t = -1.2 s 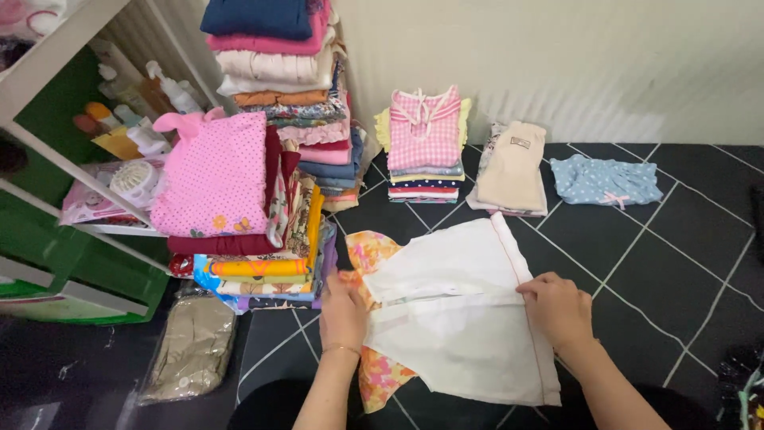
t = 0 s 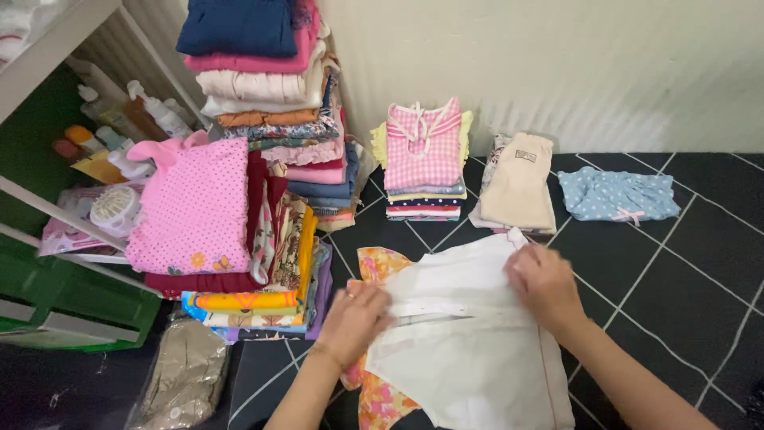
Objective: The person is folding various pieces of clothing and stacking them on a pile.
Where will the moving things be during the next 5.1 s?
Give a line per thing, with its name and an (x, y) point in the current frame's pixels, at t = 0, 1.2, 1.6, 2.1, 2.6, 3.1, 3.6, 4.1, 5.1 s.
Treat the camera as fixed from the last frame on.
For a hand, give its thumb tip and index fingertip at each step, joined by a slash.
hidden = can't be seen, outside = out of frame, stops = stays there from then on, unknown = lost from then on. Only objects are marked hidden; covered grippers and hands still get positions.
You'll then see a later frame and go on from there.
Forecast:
white top with orange floral sleeves: (460, 325) (466, 342) (453, 336) (453, 310) (453, 307) (450, 312) (453, 325) (449, 327) (514, 325)
left hand: (387, 319)/(379, 301) (390, 354)/(404, 338) (363, 409)/(379, 391) (372, 331)/(360, 322) (373, 309)/(350, 283) (369, 266)/(364, 262) (397, 316)/(391, 290) (371, 322)/(355, 303) (485, 333)/(485, 304)
right hand: (512, 269)/(525, 259) (517, 349)/(517, 332) (543, 425)/(536, 401) (532, 317)/(548, 302) (522, 294)/(518, 260) (513, 264)/(507, 253) (508, 335)/(513, 292) (464, 332)/(492, 286) (521, 326)/(498, 307)

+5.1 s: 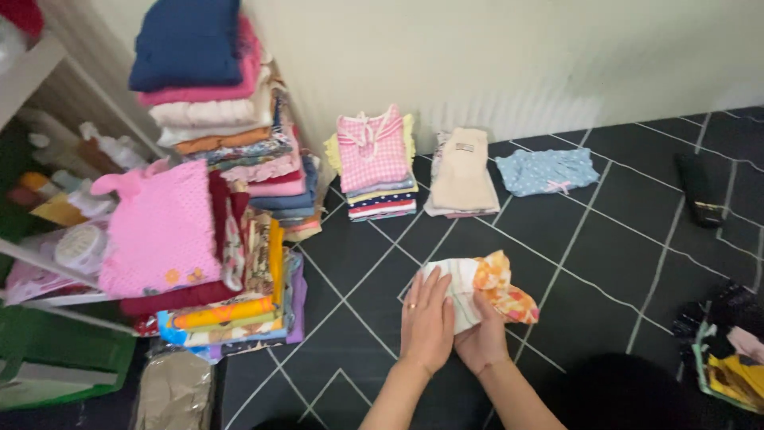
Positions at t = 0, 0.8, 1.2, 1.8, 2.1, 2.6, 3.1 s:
white top with orange floral sleeves: (472, 290) (472, 300) (453, 208) (364, 132) (369, 143) (364, 131) (364, 131)
gray-green garment: hidden hidden hidden hidden hidden (424, 427) outside
left hand: (446, 301)/(443, 277) (468, 258)/(454, 248) (431, 193)/(418, 188) (368, 134)/(352, 115) (383, 151)/(368, 128) (419, 256)/(412, 235) outside
right hand: (480, 292)/(458, 280) (481, 317)/(488, 317) (472, 204)/(475, 193) (375, 117)/(379, 115) (425, 200)/(427, 195) (463, 405)/(455, 406) outside

